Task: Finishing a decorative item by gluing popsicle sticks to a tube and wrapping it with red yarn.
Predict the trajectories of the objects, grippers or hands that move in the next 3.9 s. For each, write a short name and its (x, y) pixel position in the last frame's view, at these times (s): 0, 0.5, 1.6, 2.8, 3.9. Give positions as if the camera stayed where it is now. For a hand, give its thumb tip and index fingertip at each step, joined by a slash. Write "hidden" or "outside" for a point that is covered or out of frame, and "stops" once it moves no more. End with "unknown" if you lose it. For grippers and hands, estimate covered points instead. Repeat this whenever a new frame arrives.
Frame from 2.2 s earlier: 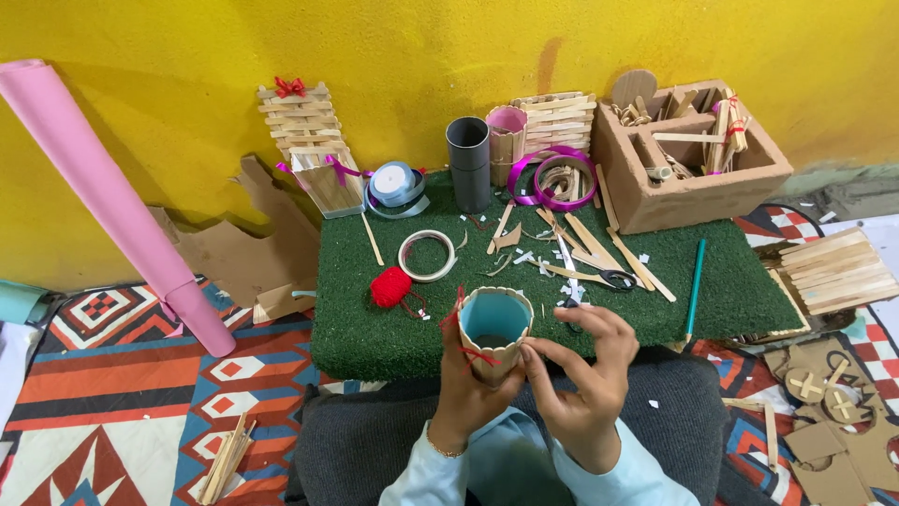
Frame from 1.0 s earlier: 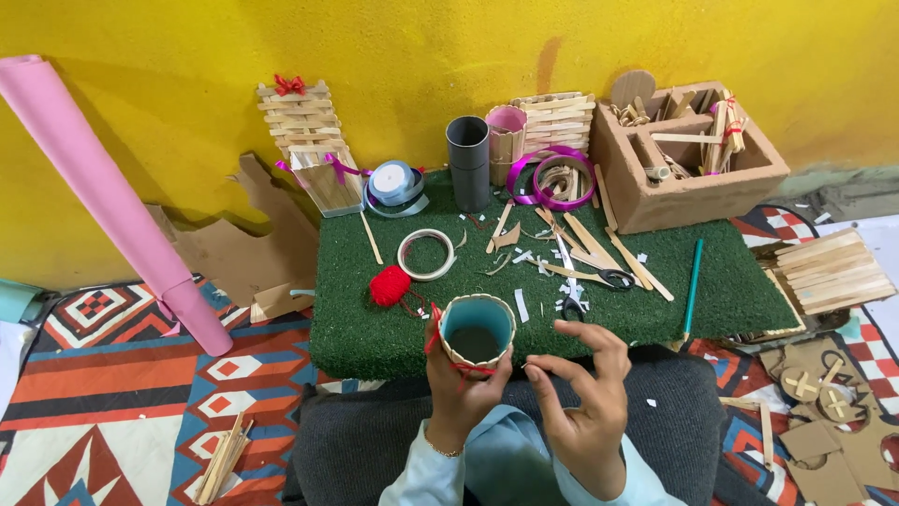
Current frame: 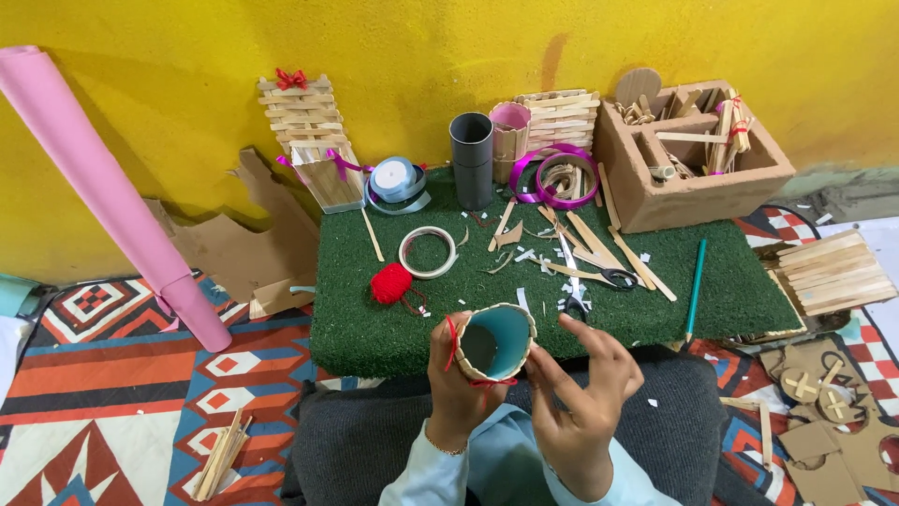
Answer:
popsicle-stick tube with blue lining: (493, 346) (498, 349) (498, 337) (506, 330) (487, 329)
left hand: (511, 359)/(469, 315) (513, 357)/(451, 336) (515, 376)/(472, 300) (511, 354)/(502, 338) (503, 349)/(504, 344)
right hand: (526, 368)/(526, 348) (517, 401)/(519, 346) (527, 363)/(521, 335) (524, 344)/(525, 337) (515, 350)/(516, 335)

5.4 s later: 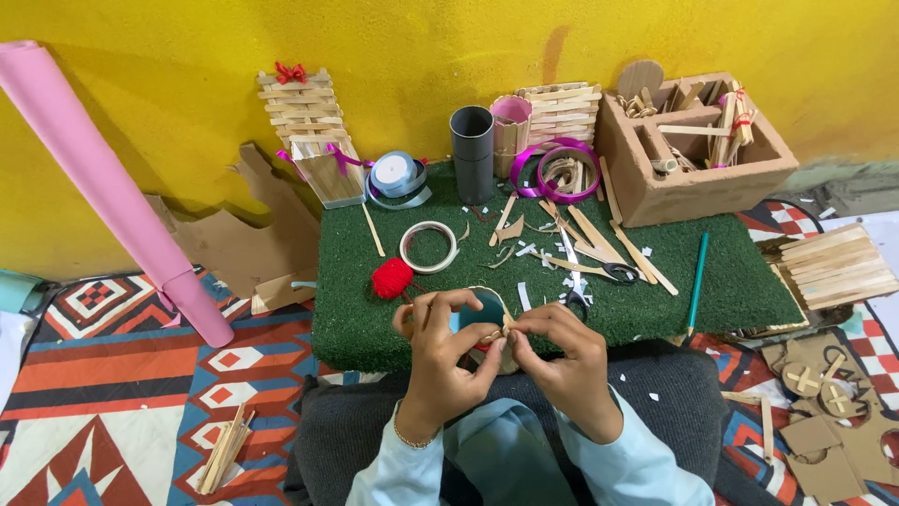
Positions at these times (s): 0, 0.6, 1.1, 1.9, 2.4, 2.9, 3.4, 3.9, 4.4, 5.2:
popsicle-stick tube with blue lining: (487, 325) (484, 320) (485, 321) (485, 326) (413, 321) (387, 318) stops
small red yarn bow: hidden hidden hidden hidden (453, 311) (453, 311) (447, 309) (410, 324) (395, 324) (393, 323)
left hand: (499, 341)/(498, 340) (499, 341)/(497, 337) (497, 343)/(497, 339) (495, 347)/(494, 342) (412, 328)/(408, 330) (389, 328)/(384, 330) (396, 328)/(389, 330) (395, 329)/(390, 327) stops
right hand: (512, 340)/(513, 331) (511, 341)/(515, 331) (512, 343)/(510, 330) (514, 341)/(513, 336) (518, 292)/(523, 291) (480, 305)/(477, 297) (461, 310)/(453, 306) (431, 317)/(424, 318) (421, 312)/(408, 314) (420, 313)/(410, 315)

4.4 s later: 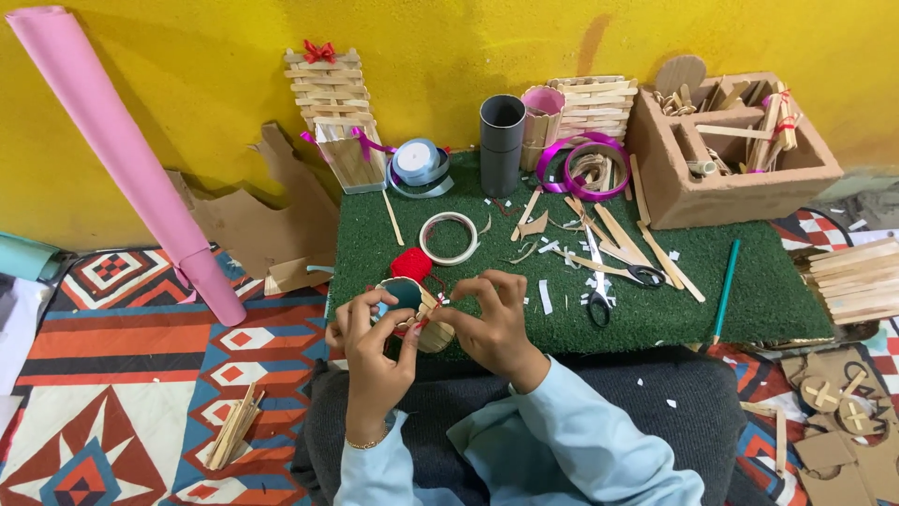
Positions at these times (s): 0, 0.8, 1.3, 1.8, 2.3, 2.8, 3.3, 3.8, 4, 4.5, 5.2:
popsicle-stick tube with blue lining: (417, 312) (417, 311) (417, 312) (417, 311) (417, 311) (418, 313) (417, 312) (436, 312) (466, 265) (496, 257) (506, 260)
small red yarn bow: (423, 322) (421, 321) (428, 314) (427, 311) (426, 316) (429, 314) (433, 307) (424, 302) (469, 269) (504, 258) (503, 267)
left hand: (420, 328)/(417, 319) (423, 330)/(420, 322) (424, 326)/(423, 323) (420, 325)/(422, 320) (423, 327)/(424, 322) (431, 332)/(425, 319) (436, 309)/(428, 322) (420, 296)/(414, 308) (469, 268)/(458, 273) (492, 264)/(497, 266) (484, 266)/(505, 253)
right hand: (445, 309)/(433, 312) (445, 310)/(435, 312) (443, 314)/(433, 312) (442, 313)/(443, 308) (436, 312)/(439, 307) (449, 308)/(439, 298) (441, 314)/(440, 311) (504, 314)/(500, 306) (547, 319)/(545, 314) (547, 332)/(546, 329) (541, 337)/(542, 330)

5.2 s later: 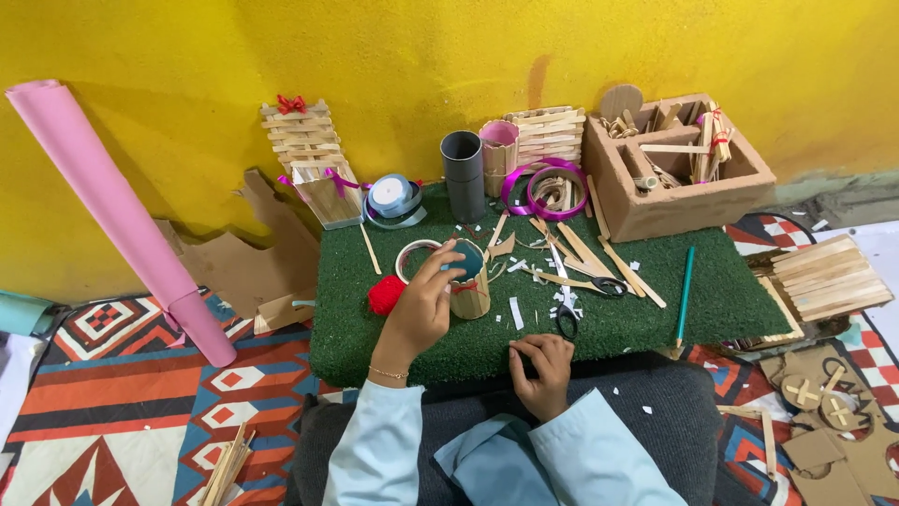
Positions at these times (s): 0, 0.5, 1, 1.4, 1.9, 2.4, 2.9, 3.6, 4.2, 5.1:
red yarn strand: hidden hidden hidden (397, 313) (407, 327) (418, 346) (461, 352) (535, 363) (503, 369) (499, 363)
left hand: (449, 287)/(467, 274) (488, 308)/(430, 271) (476, 313)/(444, 260) (402, 321)/(398, 310) (417, 345)/(416, 337) (442, 371)/(443, 363) (417, 355)/(417, 347) (479, 374)/(470, 342) (482, 383)/(483, 363) (441, 378)/(445, 384)
right hand: (512, 352)/(512, 345) (511, 352)/(512, 344) (511, 353)/(510, 347) (511, 351)/(510, 346) (507, 362)/(507, 356) (450, 380)/(443, 353) (516, 356)/(502, 356) (547, 346)/(535, 353) (543, 343)/(534, 356) (561, 348)/(550, 357)

